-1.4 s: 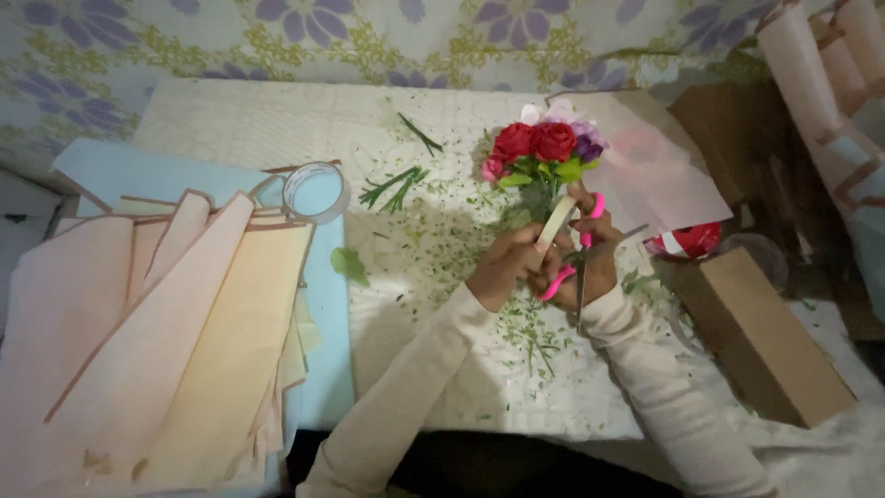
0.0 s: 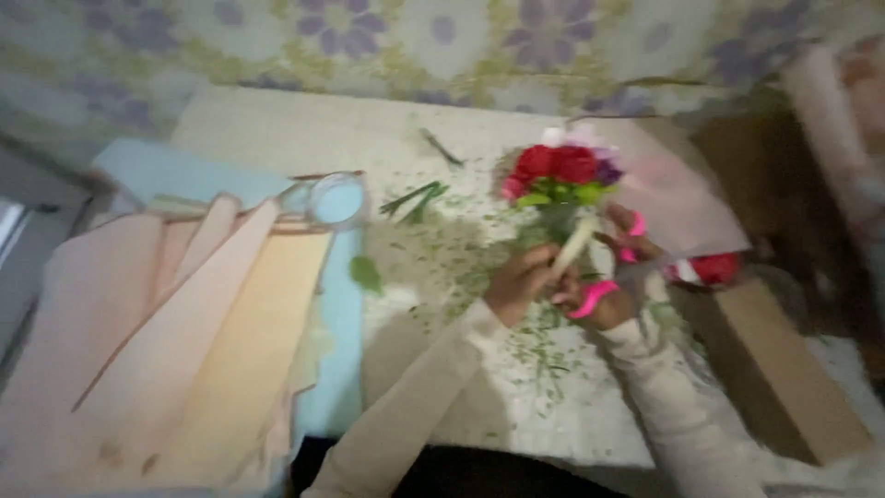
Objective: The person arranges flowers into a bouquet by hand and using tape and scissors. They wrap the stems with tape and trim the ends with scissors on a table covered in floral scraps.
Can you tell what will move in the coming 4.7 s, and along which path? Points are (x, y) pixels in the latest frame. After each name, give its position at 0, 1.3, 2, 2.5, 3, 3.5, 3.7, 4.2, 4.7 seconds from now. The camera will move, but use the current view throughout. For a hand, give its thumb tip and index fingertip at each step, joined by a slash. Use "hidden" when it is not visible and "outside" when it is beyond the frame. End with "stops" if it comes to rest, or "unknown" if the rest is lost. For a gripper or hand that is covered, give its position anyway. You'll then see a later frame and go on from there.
pink-handled scissors: (621, 277) (604, 279) (615, 273) (632, 260) (627, 266) (620, 268) (616, 271) (621, 268) (628, 269)
narrow pale yellowish tape roll: (574, 246) (567, 255) (576, 248) (585, 238) (591, 235) (586, 236) (584, 238) (581, 236) (588, 237)
left hand: (559, 265)/(572, 268) (555, 283)/(565, 286) (566, 269)/(587, 267) (581, 258)/(606, 238) (576, 246)/(602, 241) (567, 255)/(594, 257) (556, 263)/(583, 264) (561, 263)/(592, 248) (577, 253)/(603, 233)
right hand: (636, 233)/(596, 226) (608, 261)/(584, 244) (553, 296)/(620, 242) (576, 282)/(633, 222) (627, 226)/(610, 223) (642, 219)/(616, 225) (597, 245)/(605, 230) (595, 241)/(613, 242) (585, 263)/(625, 231)

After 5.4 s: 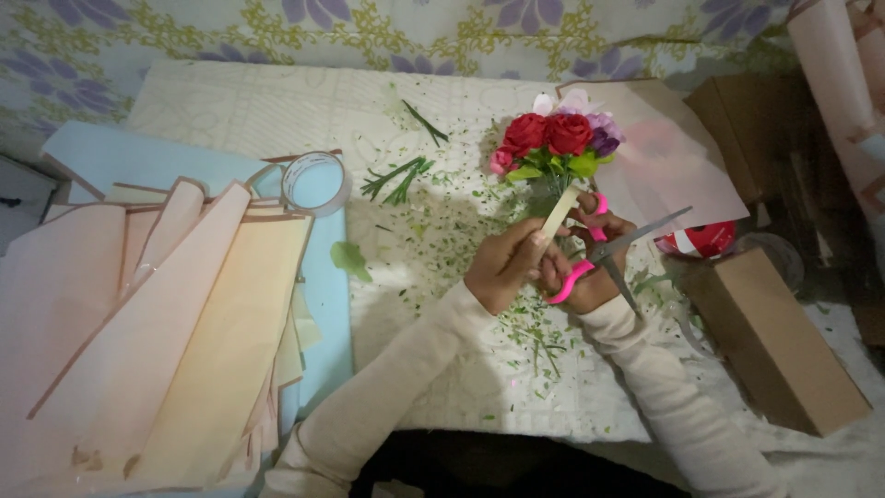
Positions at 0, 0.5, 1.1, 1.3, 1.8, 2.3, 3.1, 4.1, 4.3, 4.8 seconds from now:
left hand: (541, 232)/(568, 231) (540, 229)/(568, 239) (537, 241)/(553, 260) (538, 236)/(550, 261) (546, 226)/(556, 220) (544, 237)/(551, 221) (532, 226)/(554, 216) (541, 221)/(534, 210) (542, 220)/(536, 210) (553, 226)/(542, 210)
right hand: (593, 206)/(589, 200) (614, 202)/(586, 216) (535, 281)/(596, 227) (534, 280)/(595, 224) (524, 269)/(591, 214) (543, 263)/(598, 213) (536, 263)/(606, 211) (536, 251)/(603, 209) (535, 252)/(604, 208) (531, 245)/(609, 203)

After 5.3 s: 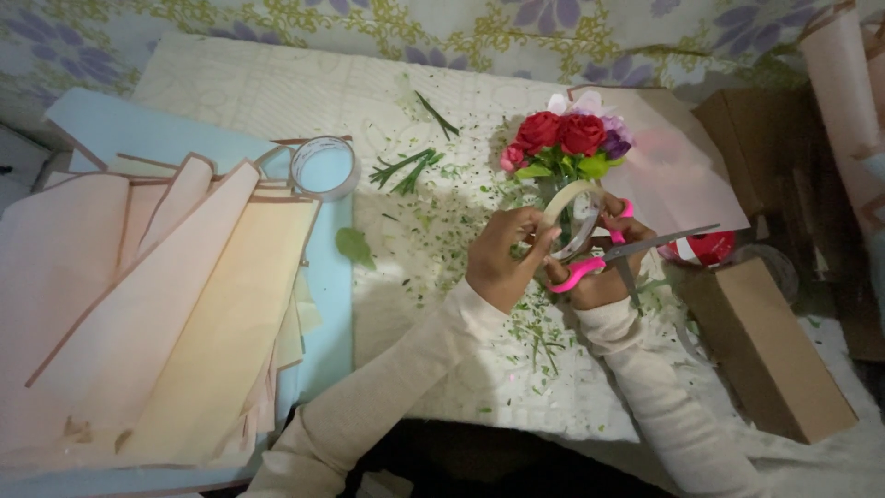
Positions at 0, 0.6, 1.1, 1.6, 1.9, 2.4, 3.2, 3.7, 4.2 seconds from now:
pink-handled scissors: (615, 255) (613, 259) (617, 258) (611, 248) (604, 236) (593, 235) (609, 233) (606, 238) (607, 241)
narrow pale yellowish tape roll: (571, 220) (573, 221) (573, 219) (572, 210) (560, 202) (553, 208) (573, 205) stops
left hand: (556, 229)/(541, 212) (553, 226)/(550, 219) (554, 230)/(548, 243) (554, 227)/(554, 219) (539, 212)/(531, 205) (538, 207)/(537, 218) (557, 220)/(556, 200) (568, 224)/(570, 207) (560, 226)/(561, 218)
right hand: (536, 255)/(612, 219) (528, 250)/(606, 219) (551, 240)/(606, 216) (613, 205)/(603, 214) (549, 242)/(570, 230) (594, 201)/(565, 194) (609, 188)/(598, 191) (622, 199)/(597, 194) (541, 242)/(605, 210)

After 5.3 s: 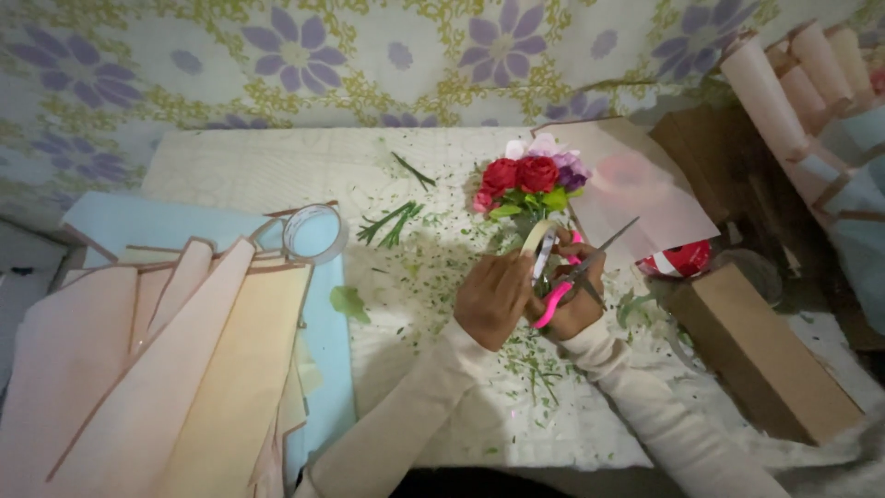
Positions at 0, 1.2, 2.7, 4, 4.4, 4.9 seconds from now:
left hand: (532, 270)/(534, 252) (523, 263)/(535, 281) (531, 261)/(542, 253) (538, 270)/(525, 263) (534, 263)/(525, 253) (533, 256)/(526, 253)
right hand: (512, 278)/(562, 241) (515, 306)/(576, 243) (584, 228)/(574, 234) (593, 222)/(569, 238) (601, 235)/(577, 251) (610, 229)/(582, 244)

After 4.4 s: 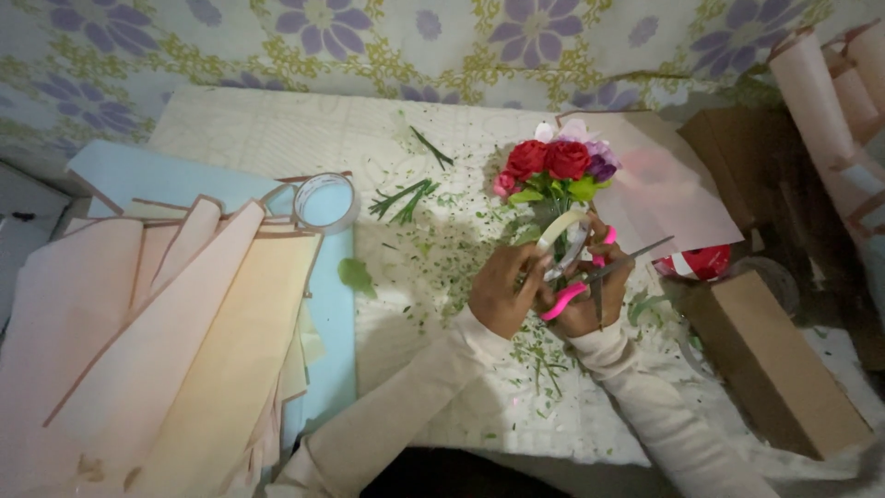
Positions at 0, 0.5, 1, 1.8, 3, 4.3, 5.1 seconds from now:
pink-handled scissors: (593, 277) (594, 272) (599, 275) (593, 283) (594, 288) (580, 293) (591, 279)
left hand: (546, 260)/(537, 249) (545, 252)/(538, 248) (550, 259)/(536, 246) (543, 257)/(537, 253) (550, 270)/(558, 267) (546, 263)/(548, 295) (540, 250)/(549, 241)
right hand: (616, 236)/(589, 251) (625, 231)/(594, 244) (596, 234)/(589, 246) (606, 236)/(592, 254) (536, 279)/(595, 261) (533, 275)/(589, 265) (538, 289)/(590, 252)

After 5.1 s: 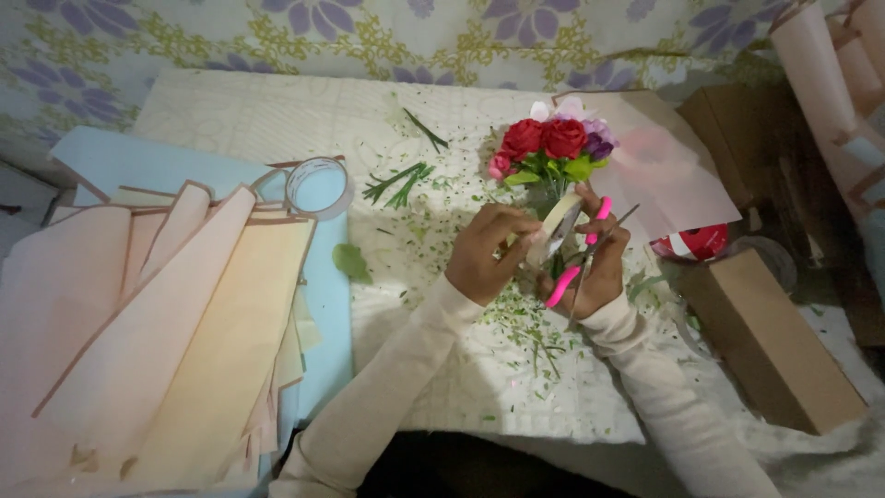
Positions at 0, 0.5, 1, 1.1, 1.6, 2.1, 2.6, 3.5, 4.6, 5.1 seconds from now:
pink-handled scissors: (585, 260) (574, 255) (579, 251) (578, 253) (569, 258) (576, 255) (568, 258) (564, 241) (555, 217) (570, 213)
narrow pale yellowish tape roll: (556, 228) (549, 229) (549, 229) (550, 231) (543, 236) (540, 238) (527, 247) (524, 253) (501, 259) (495, 259)
left hand: (533, 232)/(542, 223) (535, 235)/(534, 235) (525, 227)/(534, 222) (526, 227)/(534, 222) (521, 229)/(519, 234) (516, 226)/(521, 213) (512, 222)/(514, 227) (522, 212)/(529, 214) (523, 225)/(517, 220) (523, 222)/(519, 217)
right hand: (531, 272)/(584, 233) (525, 274)/(575, 235) (526, 271)/(576, 231) (527, 272)/(575, 232) (524, 279)/(569, 235) (518, 275)/(560, 232) (507, 283)/(555, 229) (517, 289)/(542, 225) (543, 261)/(550, 209) (537, 265)/(546, 212)

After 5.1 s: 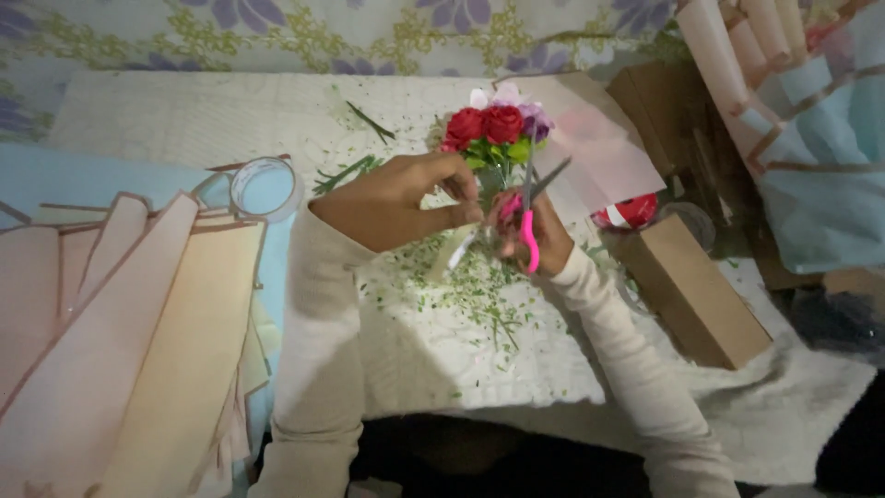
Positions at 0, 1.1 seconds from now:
pink-handled scissors: (527, 198) (502, 244)
narrow pale yellowish tape roll: (455, 255) (441, 274)
right hand: (499, 253)/(503, 199) (528, 253)/(488, 229)

